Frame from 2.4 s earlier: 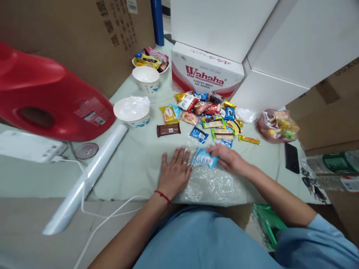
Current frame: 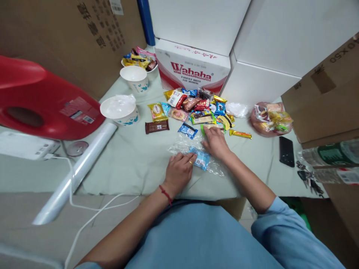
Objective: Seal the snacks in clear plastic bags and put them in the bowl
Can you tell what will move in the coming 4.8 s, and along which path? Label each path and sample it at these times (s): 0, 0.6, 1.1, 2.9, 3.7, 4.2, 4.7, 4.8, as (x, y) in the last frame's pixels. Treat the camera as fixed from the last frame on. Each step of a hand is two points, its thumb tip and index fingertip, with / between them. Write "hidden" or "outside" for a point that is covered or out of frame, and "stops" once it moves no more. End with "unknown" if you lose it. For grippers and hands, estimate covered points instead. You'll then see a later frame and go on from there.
light blue snack packet: (201, 158) (195, 157) (198, 159) (200, 157) (199, 157) (192, 158) (205, 157) (208, 158)
clear plastic wrap sheet: (199, 155) (198, 160) (199, 168) (204, 170) (206, 166) (198, 164) (208, 163) (216, 165)
pink bowl of wrapped snacks: (271, 120) (271, 120) (278, 120) (294, 93) (288, 91) (281, 88) hidden hidden
left hand: (192, 164)/(198, 156) (188, 157)/(186, 147) (189, 163)/(193, 148) (192, 162)/(194, 147) (184, 161)/(186, 147) (177, 158)/(175, 159) (201, 167)/(210, 158) (201, 167)/(209, 160)
right hand: (204, 141)/(202, 132) (198, 170)/(196, 170) (276, 136)/(274, 136) (274, 101)/(279, 97) unknown

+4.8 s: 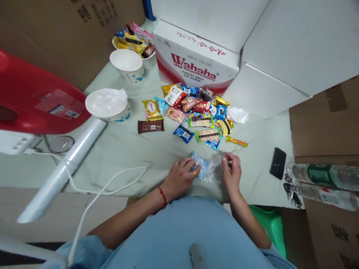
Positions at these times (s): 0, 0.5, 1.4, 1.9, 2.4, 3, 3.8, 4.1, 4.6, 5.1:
light blue snack packet: (200, 164) (197, 161) (195, 162) (189, 177) (189, 177) (189, 177) (189, 177) (191, 175) (190, 164) (194, 159)
clear plastic wrap sheet: (208, 167) (200, 161) (194, 162) (189, 177) (189, 177) (189, 177) (189, 177) (196, 172) (191, 163) (196, 160)
white paper bowl with teal print: (109, 105) (109, 105) (148, 112) (196, 149) (195, 148) (202, 143) hidden hidden hidden hidden
crumpled wad of clear plastic: (112, 100) (112, 100) (148, 107) (197, 148) (214, 127) (233, 104) stops
left hand: (192, 174)/(201, 168) (195, 177)/(201, 174) (146, 126)/(149, 123) (189, 161)/(194, 160) (183, 158)/(192, 151) (190, 154)/(199, 154) (167, 169)/(167, 159) (174, 182)/(185, 174) (184, 167)/(187, 162) (147, 109)/(149, 108)
right hand: (219, 160)/(220, 155) (204, 162)/(203, 164) (202, 169)/(193, 161) (204, 178)/(195, 171) unknown

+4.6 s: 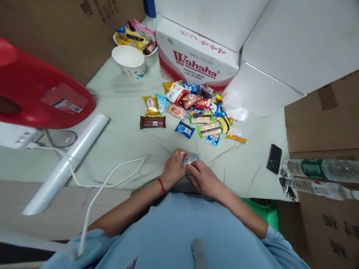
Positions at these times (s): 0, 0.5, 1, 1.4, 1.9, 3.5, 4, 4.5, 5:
light blue snack packet: (191, 159) (195, 154) (191, 164) (191, 167) stops
clear plastic wrap sheet: (191, 159) (196, 155) (189, 166) stops
white paper bowl with teal print: (130, 62) (130, 62) (134, 56) (200, 136) (200, 146) (298, 100) hidden hidden hidden
white square plastic bowl: (137, 45) (137, 45) (137, 45) (137, 45) (137, 45) (137, 45) (137, 46) (132, 71) (195, 87)
bunch of pink, yellow and brown snack packets: (136, 37) (136, 37) (136, 37) (136, 37) (136, 37) (136, 37) (137, 37) (130, 63) (174, 81)
left hand: (186, 162)/(188, 157) (151, 104)/(152, 103) (140, 71)/(143, 69) (194, 148)/(198, 148) (187, 151)/(197, 146) (162, 122)/(158, 112) (146, 59)/(142, 57) (143, 85)/(143, 86) (181, 100)/(171, 102)
right hand: (190, 175)/(184, 168) (201, 159)/(198, 150) (198, 161)/(194, 158) (215, 156)/(213, 148) (197, 150)/(194, 145) (299, 96)/(294, 104) (260, 161)/(259, 161) (253, 158)/(252, 156) (251, 165)/(249, 163)

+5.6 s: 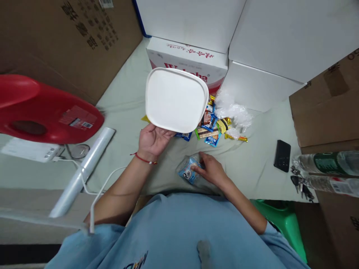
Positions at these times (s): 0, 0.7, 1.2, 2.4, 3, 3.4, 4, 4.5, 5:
light blue snack packet: (190, 170) (249, 157) (207, 160) (265, 121) stops
clear plastic wrap sheet: (189, 169) (249, 157) (207, 160) (265, 121) stops
white square plastic bowl: (177, 100) (202, 164) (211, 166) (271, 122) stops
bunch of pink, yellow and brown snack packets: (173, 100) (181, 108) stops
clear plastic wrap sheet: (233, 132) (233, 132) (233, 132) (233, 132) (224, 142) (209, 159) (196, 154) (205, 155) (204, 160)
left hand: (159, 120)/(159, 117) (188, 180)/(187, 184) (190, 183)/(198, 175) (183, 166)/(186, 166) (193, 164)/(195, 163) (207, 163)/(210, 159) (195, 155)/(194, 157) (196, 156)/(193, 157) (200, 155)/(196, 157)
right hand: (193, 166)/(197, 157) (256, 156)/(252, 151) (210, 163)/(215, 151) (271, 139)/(269, 133) (230, 144)/(228, 146) (216, 155)/(215, 160) (208, 160)/(210, 162) (216, 157)/(217, 159) (215, 164)/(216, 165)

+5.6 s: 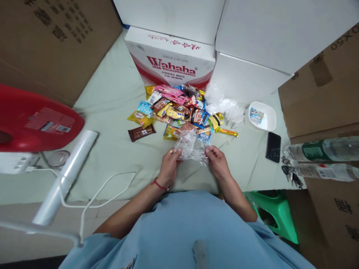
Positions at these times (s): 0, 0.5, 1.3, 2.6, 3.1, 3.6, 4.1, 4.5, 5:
clear plastic wrap sheet: (192, 147) (200, 152) (194, 158) (202, 155) (182, 156) (193, 172) (203, 163) (204, 163) (201, 171)
left hand: (182, 149)/(181, 153) (195, 152)/(190, 155) (191, 174)/(196, 172) (190, 163)/(189, 165) (176, 165)/(169, 153) (171, 158)/(169, 161) (189, 174)/(196, 171) (185, 172)/(188, 159) (186, 183)/(187, 164)
right hand: (205, 149)/(206, 152) (211, 153)/(210, 156) (204, 166)/(199, 155) (212, 151)/(212, 147) (187, 165)/(180, 166) (221, 162)/(219, 168) (215, 153)/(218, 143) (227, 158)/(227, 151) (187, 138)/(179, 132)

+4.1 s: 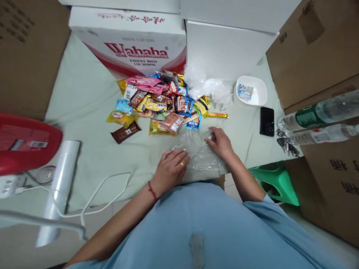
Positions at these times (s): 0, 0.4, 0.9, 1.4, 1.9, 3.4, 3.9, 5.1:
clear plastic wrap sheet: (199, 152) (199, 151) (197, 159) (199, 160) (198, 160) (190, 160) (191, 160) (185, 153)
light brown snack packet: (173, 123) (173, 123) (172, 124) (203, 130) (195, 160) (195, 158) (196, 157) (195, 155)
left hand: (183, 165)/(190, 161) (180, 163)/(181, 150) (183, 173)/(181, 156) (178, 166)/(179, 152) (180, 164)/(179, 149) (174, 165)/(174, 150) (170, 175)/(176, 174) (170, 152)/(169, 159)
right hand: (208, 139)/(209, 129) (219, 142)/(218, 135) (174, 130)/(164, 124) (204, 124)/(198, 118) (193, 157)/(192, 147) (201, 165)/(196, 155) (210, 174)/(205, 174) (196, 153)/(195, 156)

